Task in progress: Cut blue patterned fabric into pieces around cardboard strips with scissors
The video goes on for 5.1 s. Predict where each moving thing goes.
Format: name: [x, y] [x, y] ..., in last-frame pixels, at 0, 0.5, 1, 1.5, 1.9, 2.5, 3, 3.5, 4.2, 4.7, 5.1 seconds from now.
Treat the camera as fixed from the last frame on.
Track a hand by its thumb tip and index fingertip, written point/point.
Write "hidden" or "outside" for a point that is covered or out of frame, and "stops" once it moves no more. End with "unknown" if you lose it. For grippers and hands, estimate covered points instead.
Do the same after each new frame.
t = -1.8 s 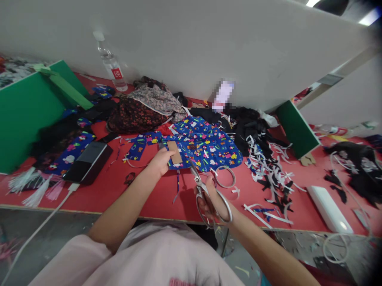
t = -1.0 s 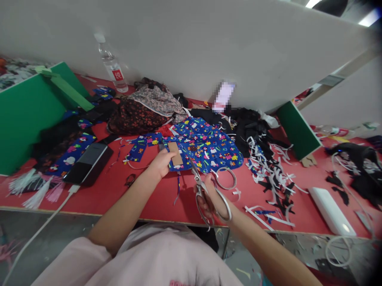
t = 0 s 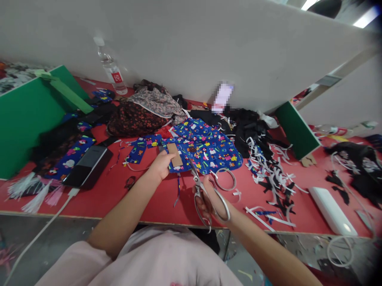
large metal scissors: [200, 185] [200, 184] [199, 182] [197, 179] [197, 179] [197, 177] [196, 176] [195, 174] [194, 169] [193, 167] [192, 166]
right hand: [207, 175]/[192, 193] [206, 174]/[192, 190] [204, 174]/[192, 190] [203, 170]/[192, 187] [201, 171]/[191, 187] [201, 168]/[190, 183] [200, 168]/[189, 183] [199, 165]/[189, 182] [197, 161]/[188, 179] [195, 162]/[188, 179] [196, 159]/[190, 179]

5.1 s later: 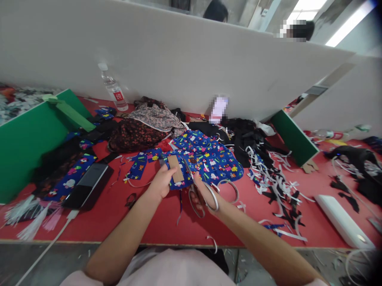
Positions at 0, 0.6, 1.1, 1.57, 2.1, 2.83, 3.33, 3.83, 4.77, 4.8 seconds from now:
large metal scissors: [193, 180] [194, 178] [193, 177] [192, 174] [190, 169] [189, 166] [189, 164] [188, 163] [192, 162] [192, 162]
right hand: [197, 173]/[193, 194] [197, 171]/[194, 194] [196, 171]/[192, 191] [196, 168]/[191, 187] [193, 165]/[187, 183] [191, 162]/[182, 180] [192, 162]/[181, 180] [190, 160]/[180, 174] unknown

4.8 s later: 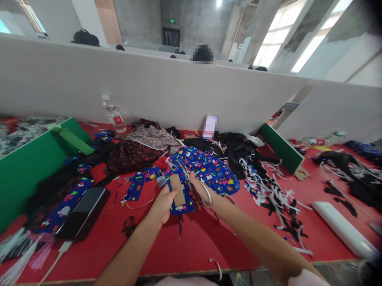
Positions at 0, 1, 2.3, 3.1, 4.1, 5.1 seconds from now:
large metal scissors: [189, 178] hidden [211, 183] [214, 185] hidden [226, 215]
brown cardboard strip: [178, 190] [187, 198] [190, 213] [187, 226] [174, 218] [177, 222]
blue patterned fabric: [199, 172] [200, 172] [201, 177] [201, 180] stops
left hand: [181, 189]/[180, 179] [192, 199]/[192, 187] [198, 209]/[200, 198] [202, 211]/[201, 210] [187, 202]/[190, 205] [192, 207]/[194, 206]

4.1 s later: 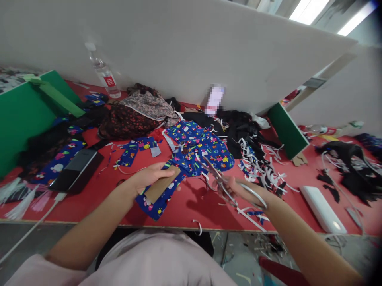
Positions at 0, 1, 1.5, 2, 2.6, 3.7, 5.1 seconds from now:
left hand: [177, 171]/[180, 174] [181, 176]/[183, 176] [181, 177]/[182, 179] [181, 177]/[182, 178] [180, 175]/[181, 177] [181, 177]/[181, 179] [181, 179]/[181, 182]

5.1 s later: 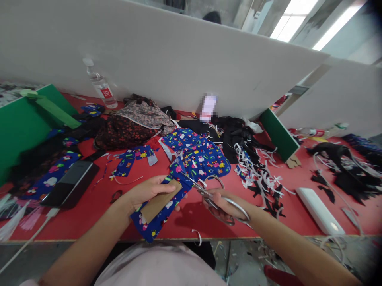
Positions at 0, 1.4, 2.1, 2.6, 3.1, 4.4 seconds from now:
brown cardboard strip: [161, 200] [161, 204] [162, 206] [163, 208] [169, 184] [166, 197]
left hand: [177, 187]/[178, 190] [179, 191]/[181, 193] [181, 193]/[185, 196] [182, 194]/[186, 196] [175, 170]/[174, 170] [179, 183]/[180, 182]
right hand: [216, 193]/[210, 209] [212, 193]/[204, 205] [208, 192]/[204, 206] [204, 189]/[202, 204] unknown

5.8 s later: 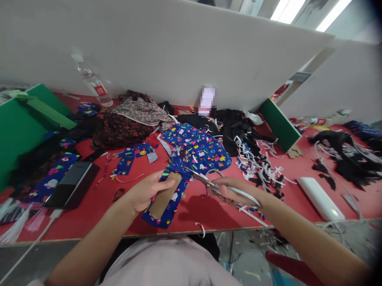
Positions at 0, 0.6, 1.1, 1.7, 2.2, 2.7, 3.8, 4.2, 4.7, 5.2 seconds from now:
large metal scissors: [213, 186] [215, 189] [212, 188] [212, 188] [211, 181] [198, 172] [205, 160] [190, 173] [191, 165] [195, 156]
brown cardboard strip: [165, 195] [165, 196] [166, 198] [166, 198] [167, 198] [170, 172] [180, 182] [178, 209] [178, 197] [171, 178]
blue patterned fabric: [190, 156] [190, 156] [190, 157] [190, 157] [190, 156] [189, 152] [188, 155] [188, 161] [193, 152] [190, 146]
left hand: [179, 181]/[180, 180] [178, 181]/[180, 181] [180, 183]/[181, 184] [180, 184]/[182, 184] [181, 184]/[183, 183] [171, 159]/[171, 156] [153, 161]/[169, 169] [194, 202]/[199, 197] [194, 187]/[194, 188] [181, 165]/[181, 167]
right hand: [220, 187]/[213, 198] [217, 195]/[213, 199] [217, 191]/[212, 199] [218, 194]/[215, 200] [216, 186]/[210, 189] [189, 181]/[191, 179] [199, 176]/[195, 164] [196, 191]/[189, 180] [193, 177]/[192, 166] [200, 162]/[198, 156]

